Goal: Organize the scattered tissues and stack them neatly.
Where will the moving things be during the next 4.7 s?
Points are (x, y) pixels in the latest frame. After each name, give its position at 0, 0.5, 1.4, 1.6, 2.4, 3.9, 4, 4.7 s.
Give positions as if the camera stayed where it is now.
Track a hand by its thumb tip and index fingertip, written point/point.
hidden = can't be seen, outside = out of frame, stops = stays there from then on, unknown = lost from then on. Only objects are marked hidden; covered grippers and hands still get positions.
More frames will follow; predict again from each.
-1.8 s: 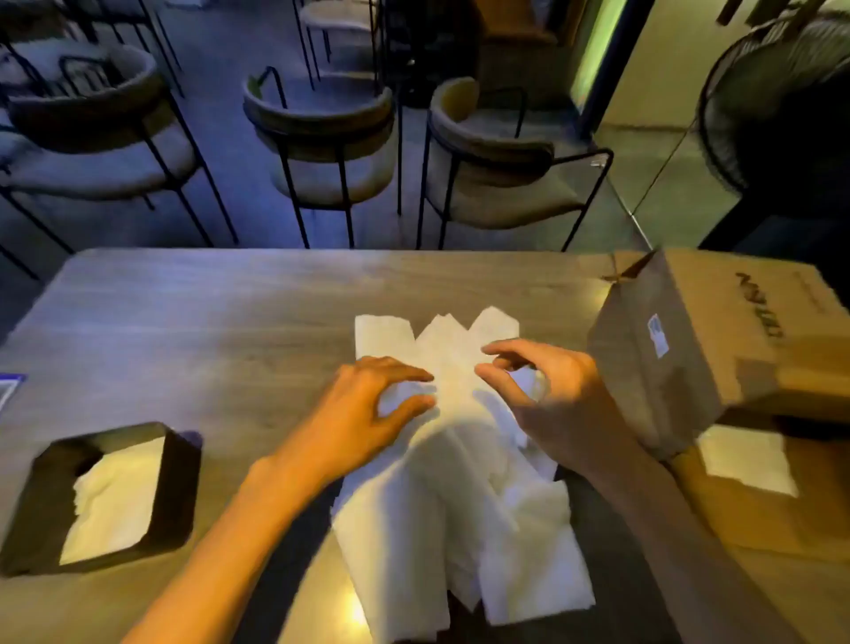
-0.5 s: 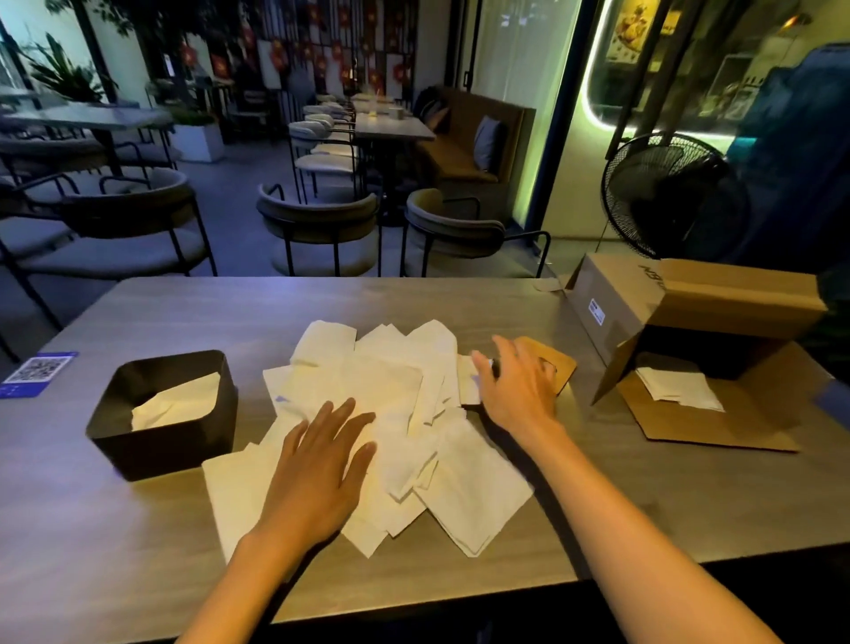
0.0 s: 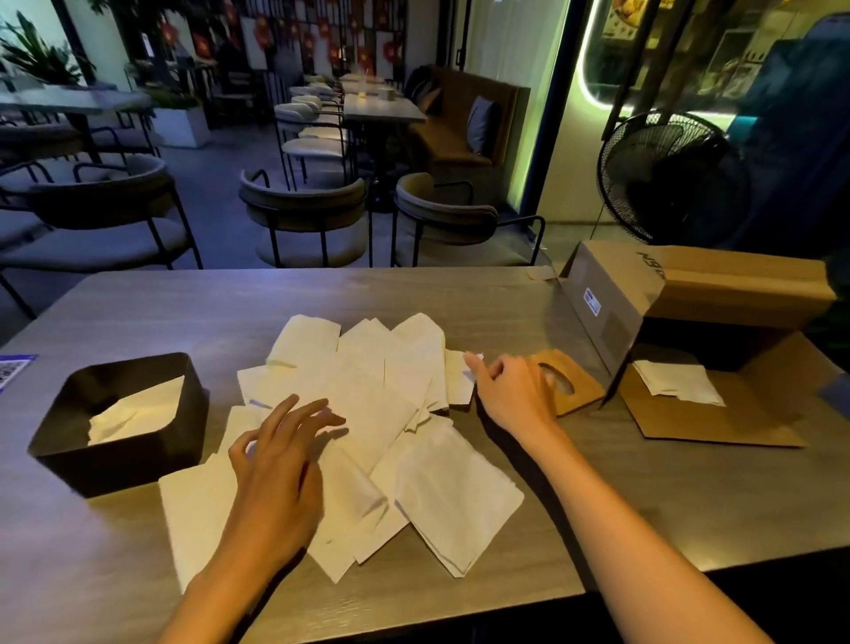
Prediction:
pile of white tissues: (348, 445) (352, 423) stops
white tissue: (460, 377) (484, 326) (517, 310) (517, 310) (517, 310) hidden hidden hidden
white tissue: (420, 348) (429, 345) (484, 276) (496, 283) (500, 300) (493, 314) (496, 317) (498, 309)
white tissue: hidden hidden (431, 293) (424, 332) hidden hidden hidden hidden
white tissue: hidden hidden (466, 356) (466, 419) (466, 419) hidden hidden hidden
left hand: (308, 448)/(338, 420) (432, 356)/(426, 328) (459, 297)/(438, 303) (434, 326)/(419, 325) (473, 306)/(470, 310) (475, 324)/(470, 318) (471, 328)/(465, 320) (378, 295)/(372, 281)
right hand: (471, 355)/(487, 390) (512, 318)/(519, 323) (493, 269)/(485, 292) (512, 276)/(506, 294) (512, 297)/(512, 304) (493, 302)/(495, 298) (496, 304)/(496, 298) (407, 303)/(412, 315)

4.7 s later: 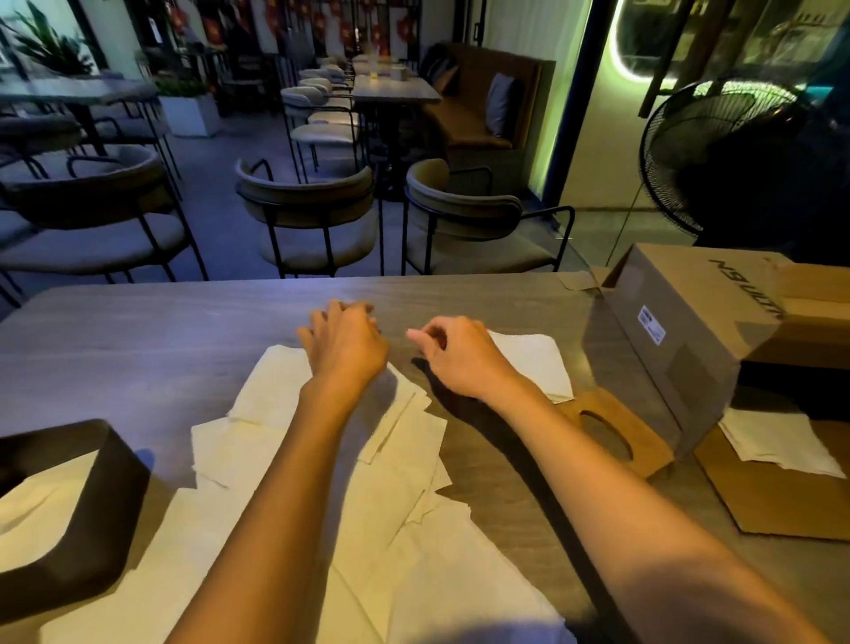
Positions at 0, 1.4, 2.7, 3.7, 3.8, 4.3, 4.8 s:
white tissue: (379, 398) (519, 316) (548, 301) (530, 370) stops
white tissue: hidden (440, 378) (440, 378) (425, 366) (424, 363) (480, 274) (529, 321)
left hand: (374, 322)/(367, 302) (467, 272)/(441, 263) (496, 274)/(502, 287) (410, 351)/(388, 347) (407, 339)/(392, 344) (447, 303)/(432, 265) (411, 316)/(399, 319)
right hand: (409, 333)/(417, 348) (553, 277)/(546, 286) (561, 287)/(548, 291) (513, 319)/(533, 302) (491, 320)/(511, 303) (514, 284)/(505, 283) (547, 309)/(541, 305)

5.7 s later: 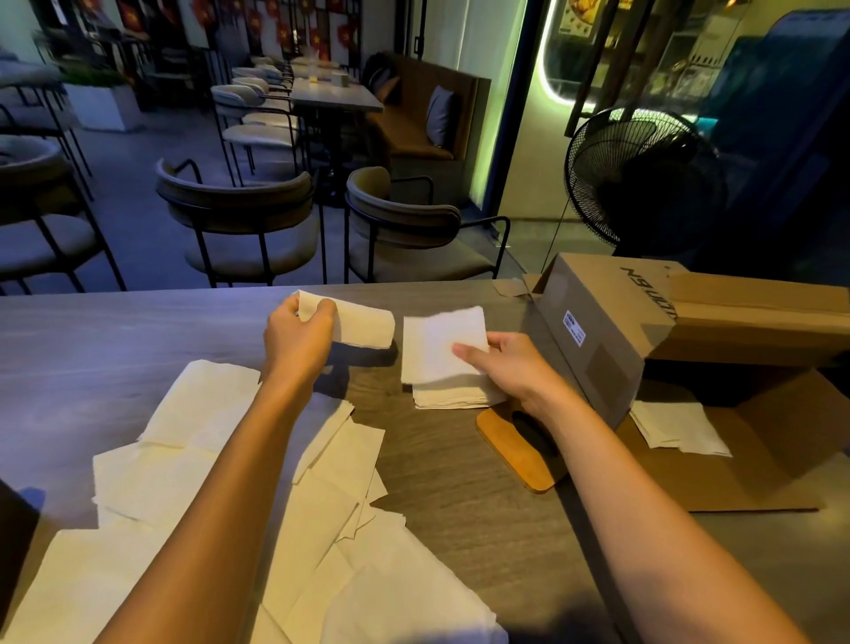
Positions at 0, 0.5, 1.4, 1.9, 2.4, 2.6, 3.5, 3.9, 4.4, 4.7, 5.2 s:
white tissue: (442, 347) (449, 371) hidden hidden hidden hidden hidden hidden hidden hidden hidden
white tissue: (351, 321) (400, 315) (453, 356) (450, 369) (443, 372) (443, 372) hidden hidden hidden hidden hidden
white tissue: (321, 428) hidden hidden hidden (283, 447) (306, 424) (438, 363) (447, 366) (440, 372) (458, 396) (458, 396)
white tissue: hidden hidden hidden hidden (327, 472) (327, 472) (327, 472) (327, 472) (327, 472) (327, 472) (348, 401)
left hand: (323, 302)/(311, 304) (373, 298)/(372, 296) (421, 365)/(411, 336) (423, 367)/(404, 337) (322, 411)/(310, 401) (340, 362)/(341, 359) (419, 368)/(409, 338) (442, 397)/(436, 384) (422, 365)/(424, 359) (344, 386)/(346, 373) (343, 385)/(314, 355)
right hand: (456, 345)/(460, 339) (468, 339)/(497, 332) (470, 340)/(477, 313) (471, 356)/(500, 327) (336, 376)/(345, 361) (341, 366)/(346, 362) (484, 350)/(492, 356) (493, 353)/(499, 365) (485, 355)/(502, 357) (378, 392)/(393, 386) (388, 348)/(398, 353)

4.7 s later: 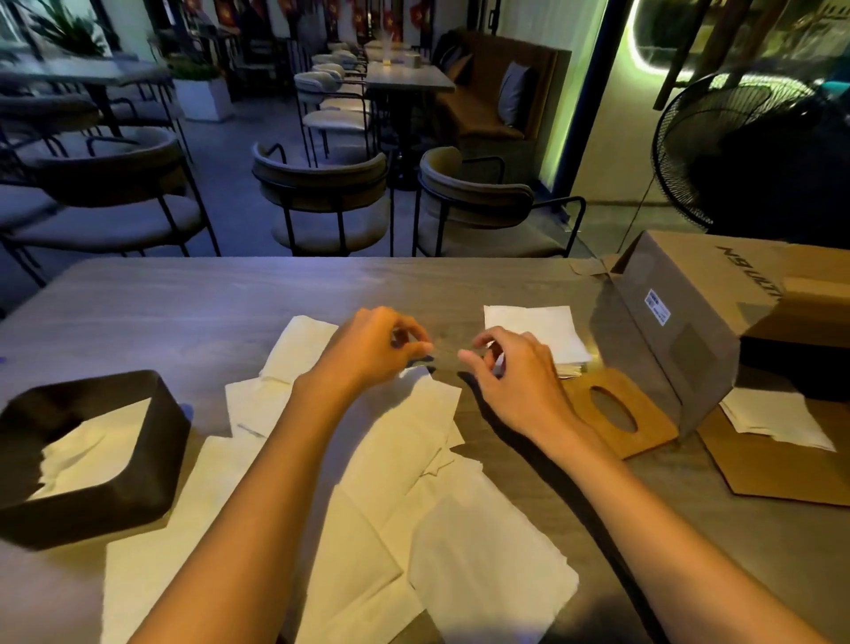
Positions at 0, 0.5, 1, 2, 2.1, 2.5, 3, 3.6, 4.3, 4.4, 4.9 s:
white tissue: (422, 405) (449, 343) (537, 315) (557, 365) (557, 365) (557, 365) hidden hidden hidden hidden hidden
white tissue: hidden hidden hidden (432, 434) (430, 416) (493, 289) (539, 329) (537, 338) (549, 369) stops
white tissue: hidden hidden hidden (389, 473) (389, 473) hidden hidden hidden (377, 495) (384, 487) (513, 309)
left hand: (429, 344)/(429, 334) (432, 339)/(404, 314) (495, 305)/(481, 284) (436, 417)/(428, 406) (438, 387)/(434, 378) (482, 320)/(447, 310) (513, 329)/(509, 324) (501, 346)/(492, 329) (403, 358)/(398, 350) (415, 354)/(409, 345) (457, 331)/(453, 335)
right hand: (459, 352)/(472, 349) (474, 309)/(483, 314) (555, 322)/(566, 329) (439, 391)/(451, 404) (434, 390)/(433, 406) (528, 308)/(521, 300) (568, 343)/(576, 362) (552, 353)/(572, 370) (381, 428)/(403, 423) (398, 410)/(415, 417) (534, 305)/(527, 306)

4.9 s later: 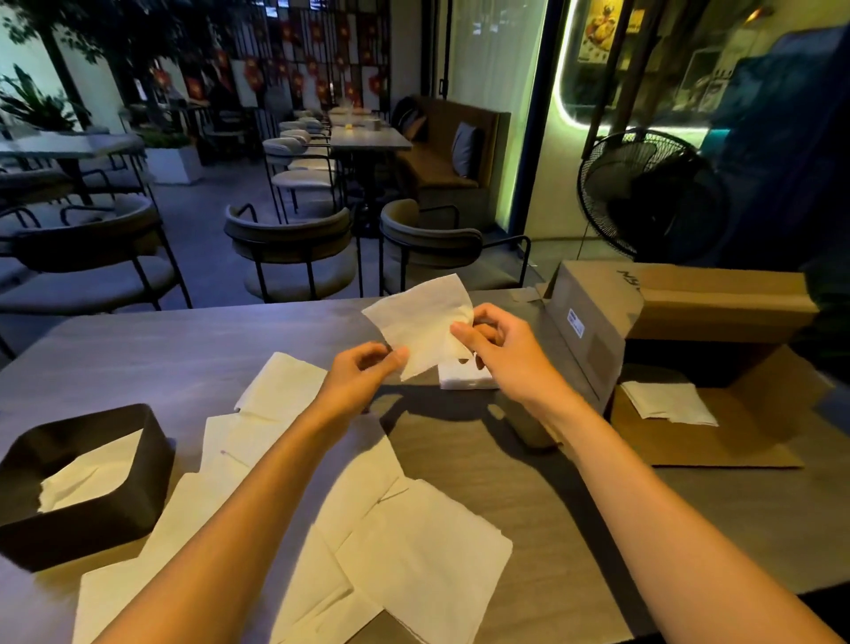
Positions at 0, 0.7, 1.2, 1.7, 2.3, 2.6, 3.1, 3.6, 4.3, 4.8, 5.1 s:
white tissue: (425, 323) (478, 343) (472, 369) (472, 369) (472, 369) (472, 369) hidden hidden hidden hidden hidden
white tissue: (365, 478) (365, 478) (365, 478) (339, 456) (398, 336) (437, 333) (473, 334) (471, 353) hidden hidden hidden
white tissue: hidden hidden hidden hidden (410, 400) (415, 406) (424, 423) (424, 423) (428, 340) (475, 351) (473, 353)
left hand: (403, 352)/(402, 356) (448, 353)/(444, 351) (385, 411)/(361, 408) (346, 397)/(341, 395) (396, 356)/(392, 347) (409, 361)/(412, 358) (447, 336)/(446, 322) (435, 355)/(423, 343) (411, 343)/(399, 321) (449, 346)/(441, 335) (445, 354)/(434, 331)
right hand: (458, 324)/(455, 326) (497, 355)/(504, 349) (399, 397)/(408, 394) (367, 419)/(371, 423) (439, 340)/(451, 337) (466, 328)/(482, 329) (496, 336)/(491, 322) (492, 352)/(494, 334) (442, 326)/(441, 331) (493, 342)/(501, 346) (492, 350)/(504, 332)

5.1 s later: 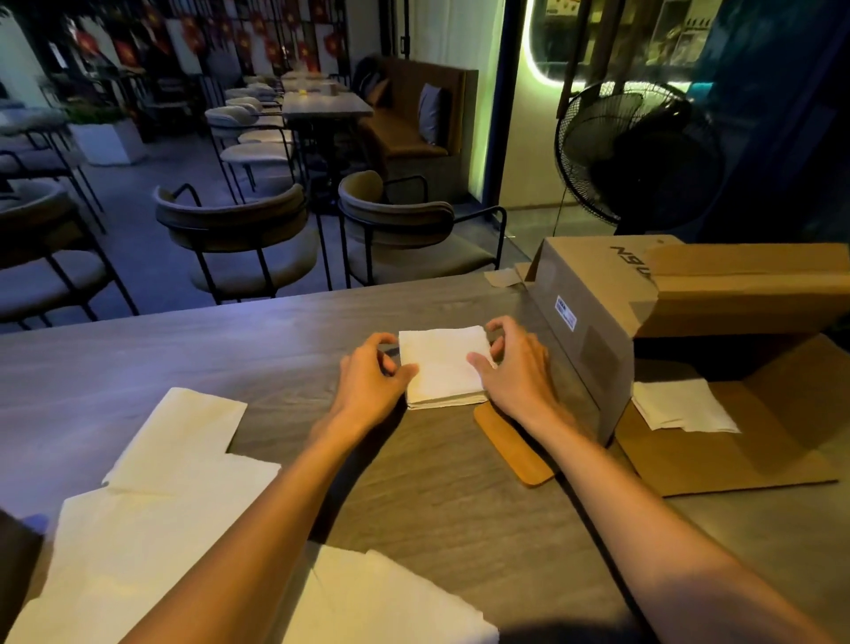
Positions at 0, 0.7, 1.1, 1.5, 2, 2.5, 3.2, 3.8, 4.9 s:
white tissue: (445, 364) (426, 383) (426, 383) hidden hidden hidden hidden hidden hidden
white tissue: (178, 436) (173, 435) (272, 379) (408, 362) (447, 361) (435, 392) (435, 392) (435, 392) hidden
white tissue: hidden hidden hidden (192, 477) (192, 477) (192, 477) (297, 452) (423, 340) (439, 366)
white tissue: hidden hidden hidden hidden hidden hidden (323, 506) (323, 506) (301, 486)
left hand: (413, 363)/(398, 335) (157, 418)/(152, 425) (263, 330)/(266, 327) (378, 344)/(367, 329) (417, 348)/(401, 321) (320, 397)/(307, 370) (278, 414)/(280, 404) (387, 339)/(381, 329) (289, 414)/(271, 428)
right hand: (470, 354)/(484, 330) (260, 427)/(268, 404) (317, 359)/(329, 361) (454, 321)/(445, 333) (478, 330)/(483, 319) (321, 404)/(330, 391) (304, 425)/(308, 413) (459, 317)/(461, 320) (289, 448)/(315, 436)

